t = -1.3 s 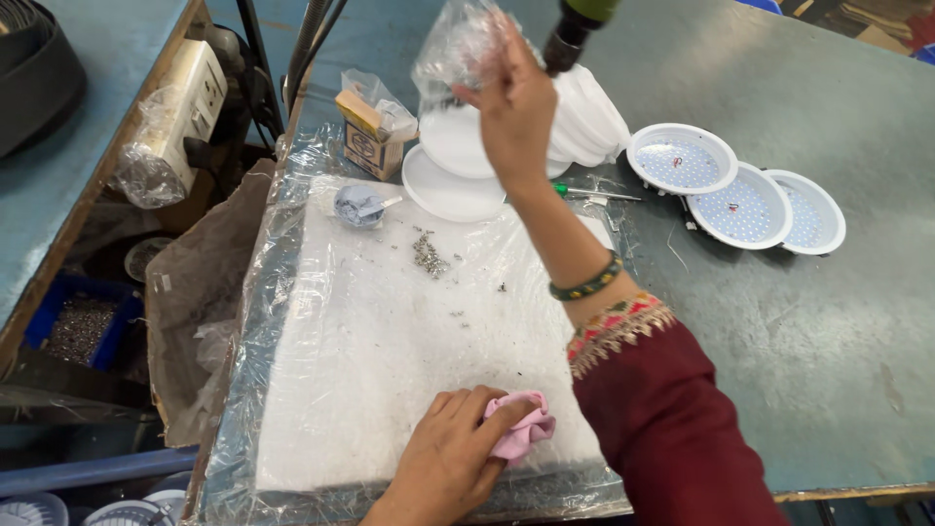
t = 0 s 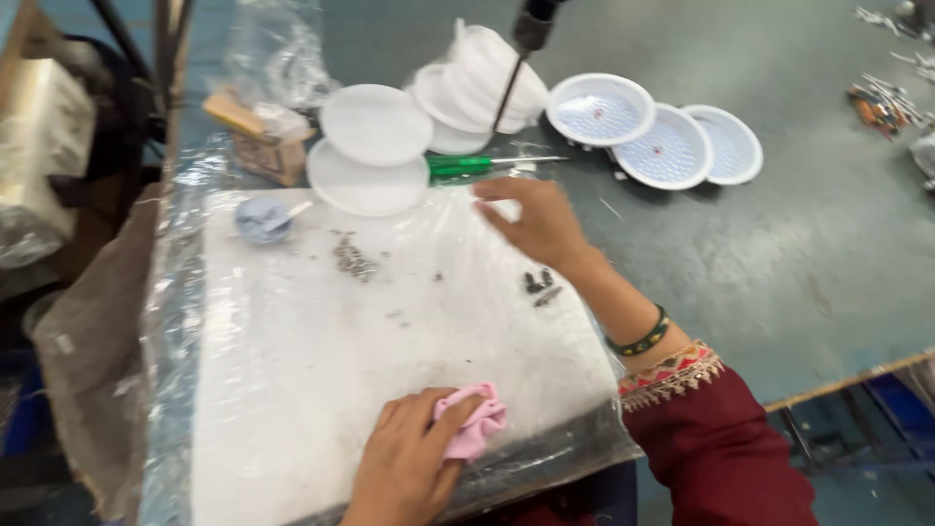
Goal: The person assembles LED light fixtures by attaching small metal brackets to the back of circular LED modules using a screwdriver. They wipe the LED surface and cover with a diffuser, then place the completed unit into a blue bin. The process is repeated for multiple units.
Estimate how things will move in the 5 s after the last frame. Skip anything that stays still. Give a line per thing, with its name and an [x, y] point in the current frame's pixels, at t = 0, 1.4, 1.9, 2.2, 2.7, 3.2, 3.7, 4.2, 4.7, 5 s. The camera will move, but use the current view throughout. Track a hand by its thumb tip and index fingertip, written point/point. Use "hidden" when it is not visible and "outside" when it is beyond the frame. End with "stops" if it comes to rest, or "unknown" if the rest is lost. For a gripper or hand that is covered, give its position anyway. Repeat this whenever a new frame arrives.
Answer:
pink cloth: [472, 419] [457, 416] [463, 415] [468, 416] [384, 406] [413, 425] [426, 390] [534, 320] [512, 474] [382, 409]
round white LED module: [600, 110] [600, 110] [601, 132] [666, 94] [536, 350] [504, 394] [501, 394] [491, 391] [484, 381] [491, 387]
round white LED module: [662, 146] [715, 249] [728, 259] stops
left hand: [466, 452]/[477, 396] [448, 436]/[455, 374] [452, 432]/[455, 381] [459, 436]/[460, 381] [374, 413]/[343, 379] [396, 437]/[404, 397] [424, 362]/[425, 347] [531, 328]/[531, 318] [494, 489]/[519, 496] [363, 441]/[390, 436]
right hand: [484, 205]/[483, 184] [658, 215]/[672, 206] [605, 147]/[620, 146] [716, 135]/[670, 138] [594, 389]/[605, 360] [547, 458]/[564, 367] [550, 447]/[596, 337] [540, 438]/[613, 324] [537, 440]/[594, 330] [545, 448]/[586, 341]

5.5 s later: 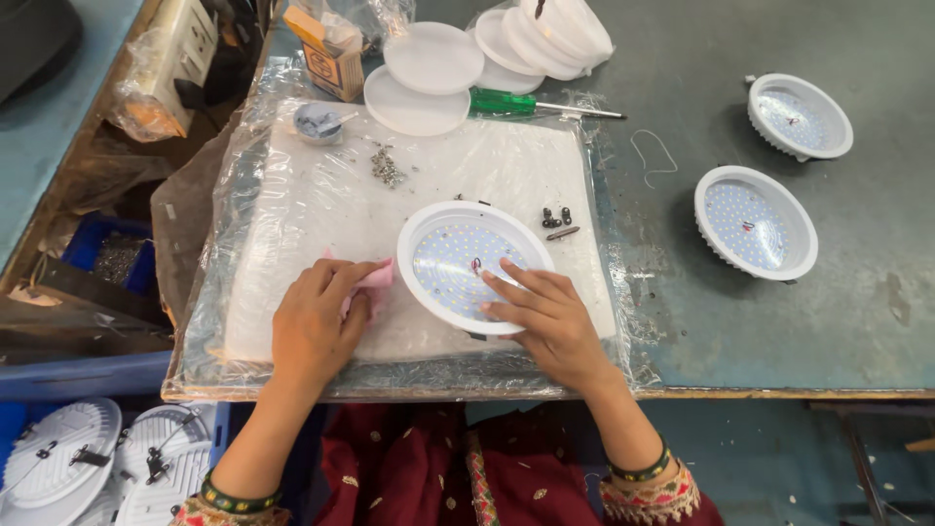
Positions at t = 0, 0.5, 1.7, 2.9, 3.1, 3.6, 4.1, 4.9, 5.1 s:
pink cloth: [365, 285] [349, 303] [393, 62] [435, 217] [494, 247] [525, 274] [530, 354] [572, 402] [574, 438]
white diffuser disc: [434, 58] [434, 58] [426, 50] [477, 292] [541, 329] [550, 337] [570, 329] [617, 352] [746, 341]
left hand: [363, 299]/[375, 267] [322, 345]/[358, 316] [432, 76]/[431, 62] [434, 224]/[430, 181] [496, 255]/[498, 225] [538, 325]/[559, 270] [523, 405]/[563, 389] [551, 433]/[601, 419] [537, 469]/[584, 476]
right hand: [504, 330]/[481, 309] [554, 353]/[554, 343] [573, 292]/[560, 285] [613, 344]/[589, 294] [628, 343]/[625, 297] [632, 361]/[627, 316] [673, 349]/[661, 310] [728, 426]/[726, 375] [814, 416]/[819, 375]

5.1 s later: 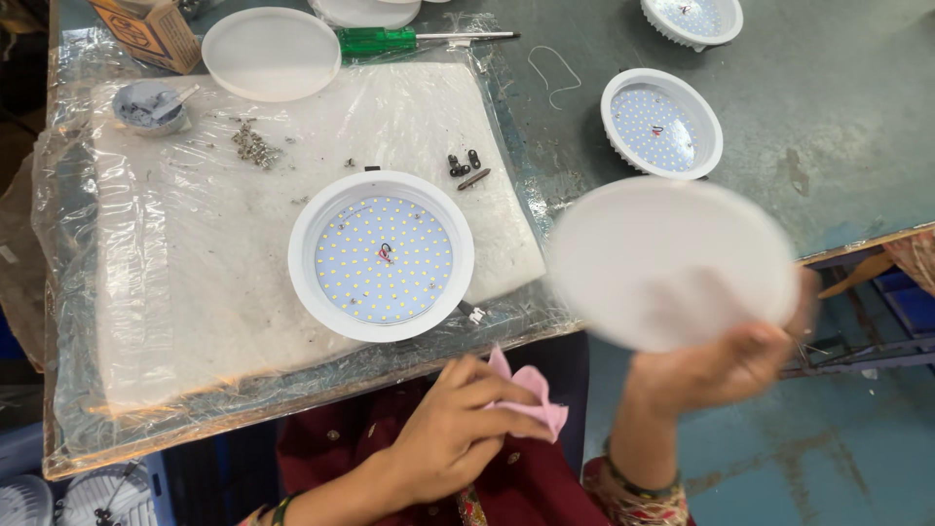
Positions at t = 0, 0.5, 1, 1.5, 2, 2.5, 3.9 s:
pink cloth: [526, 394] [456, 430] [427, 426] [422, 316] [434, 51] [413, 64] [413, 64]
white diffuser disc: [672, 264] [534, 334] [491, 349] [564, 332] [575, 316] [501, 282] [399, 248]
left hand: [495, 433]/[541, 430] [433, 366]/[465, 341] [418, 351]/[432, 314] [387, 303]/[421, 259] [461, 44]/outside [443, 352]/[454, 195] [320, 276]/[330, 223]
right hand: [740, 328]/[742, 281] [553, 380]/[553, 375] [526, 388]/[548, 351] [615, 322]/[596, 285] [628, 324]/[614, 293] [555, 274]/[548, 236] [473, 277]/[470, 213]

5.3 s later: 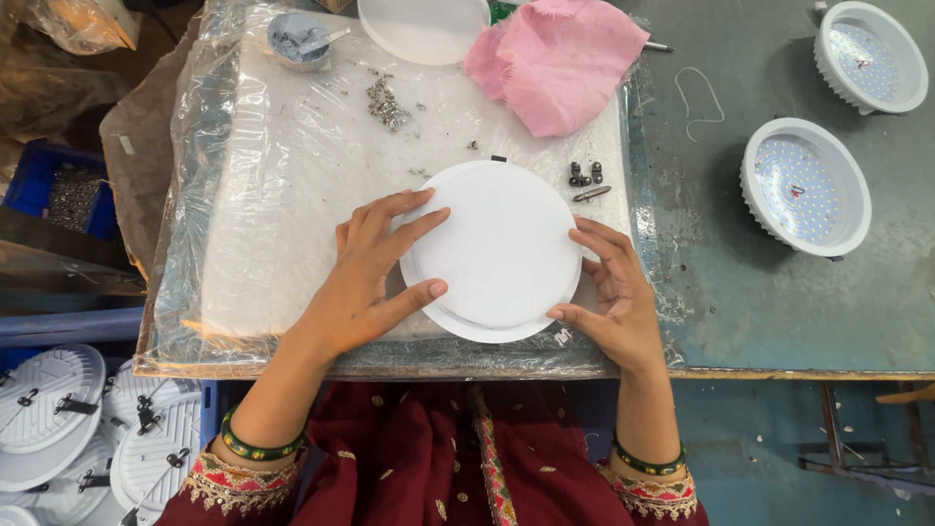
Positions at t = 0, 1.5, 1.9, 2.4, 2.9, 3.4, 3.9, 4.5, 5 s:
round white LED module: [492, 254] [492, 254] [492, 254] [492, 254] [493, 255] [491, 264] [542, 236] [521, 244] [564, 310]
white diffuser disc: [495, 245] [491, 250] [491, 249] [481, 242] [486, 253] [487, 258] [535, 243] [516, 258] hidden
left hand: [444, 291]/[444, 217] [445, 286]/[438, 242] [455, 225]/[442, 196] [411, 195]/[402, 165] [422, 227]/[419, 194] [425, 233]/[424, 205] [431, 235]/[439, 196] [464, 299]/[461, 215] [568, 344]/[588, 271]
right hand: [545, 316]/[569, 234] [541, 289]/[554, 241] [517, 263]/[549, 196] [425, 268]/[453, 168] [498, 265]/[614, 108] [521, 222]/[581, 160] [598, 258]/[622, 203] [569, 272]/[595, 226] [584, 330]/[609, 274]

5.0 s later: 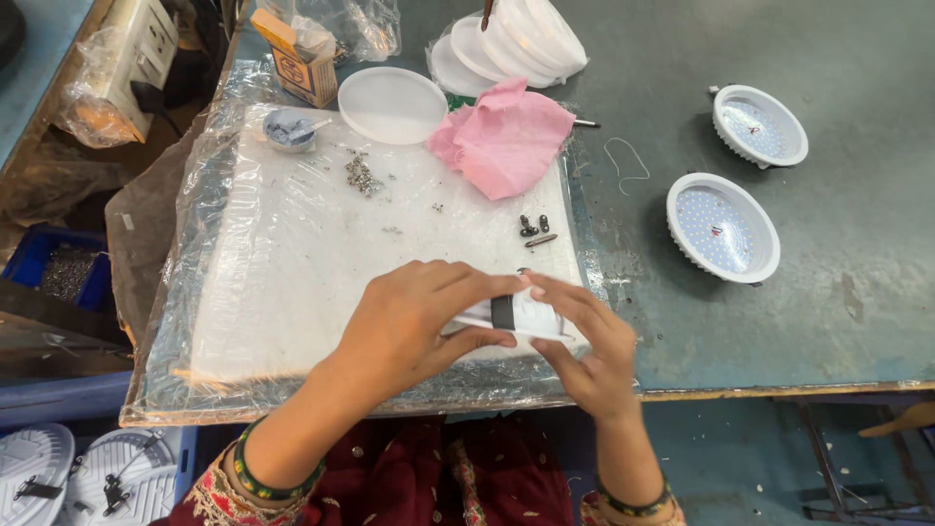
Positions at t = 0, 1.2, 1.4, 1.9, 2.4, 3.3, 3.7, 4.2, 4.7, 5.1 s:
round white LED module: [504, 316] [486, 344] [487, 346] [469, 347] [459, 362] [467, 354] [469, 340] [477, 321] [477, 317] [461, 309]
small metal screw: hidden hidden hidden hidden hidden [449, 206] [463, 206] [541, 351] [521, 347] [519, 345]
left hand: [511, 344]/[519, 283] [497, 385]/[511, 327] [495, 390]/[512, 317] [470, 406]/[505, 318] [470, 425]/[491, 332] [463, 420]/[501, 323] [488, 395]/[506, 304] [506, 355]/[534, 265] [499, 332]/[521, 264] [505, 329]/[525, 255]
right hand: [531, 342]/[545, 293] [518, 342]/[528, 336] [518, 333]/[529, 331] [506, 335]/[531, 314] [397, 202]/[373, 173] [462, 215]/[460, 207] [474, 212]/[474, 210] [552, 355]/[548, 345] [533, 357]/[528, 347] [535, 353]/[525, 337]

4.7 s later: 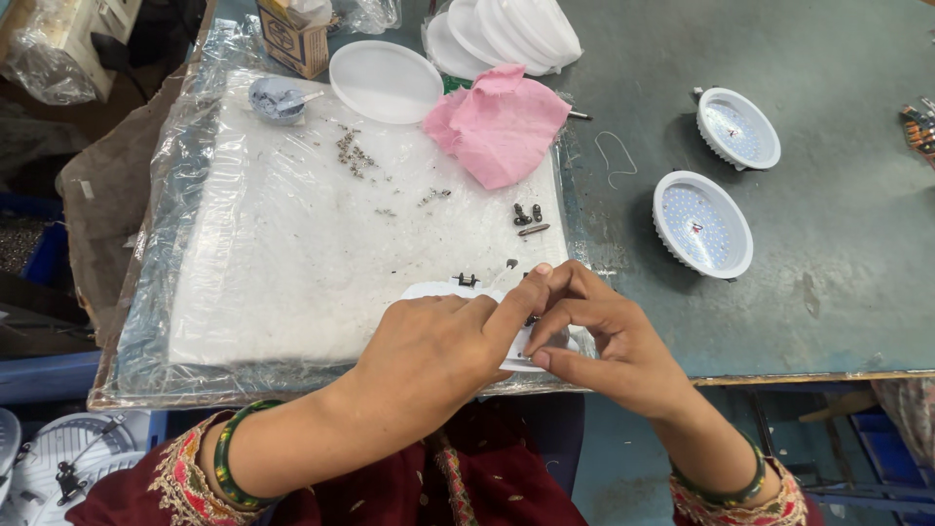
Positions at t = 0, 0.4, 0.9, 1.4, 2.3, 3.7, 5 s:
round white LED module: [489, 326] [473, 317] [489, 320] [497, 313] [521, 332] [505, 309] [489, 299]
green electric screwdriver: outside outside outside outside outside [752, 336] [720, 299]
left hand: [507, 340]/[537, 271] [514, 337]/[541, 262] [502, 338]/[533, 248] [510, 334]/[542, 234] [508, 359]/[538, 251] [487, 343]/[525, 236] [480, 309]/[533, 229]
right hand: [540, 366]/[535, 355] [543, 362]/[533, 345] [536, 346]/[535, 333] [542, 324]/[544, 315] [540, 18]/outside outside/[902, 339] outside/[867, 290]

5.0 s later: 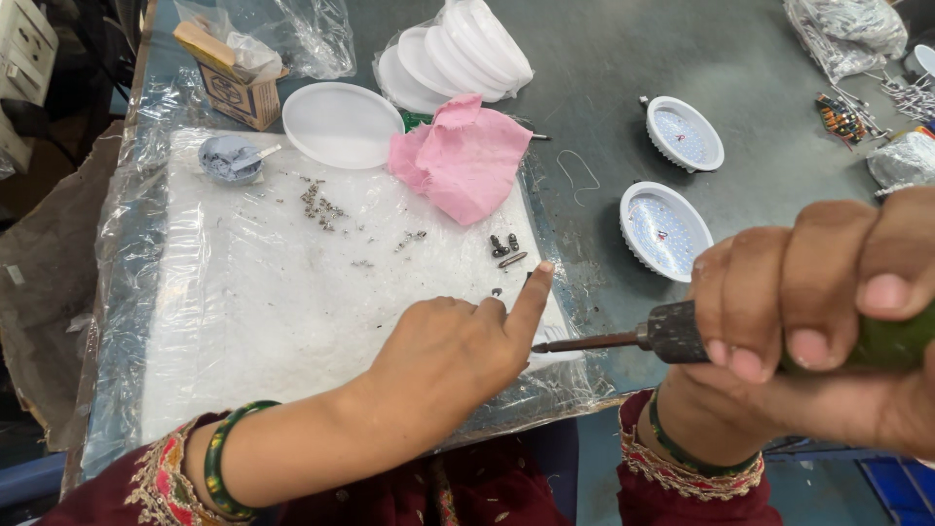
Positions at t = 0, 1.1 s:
green electric screwdriver: [745, 333] [707, 340]
right hand: outside/[871, 312] [820, 337]/[790, 319]

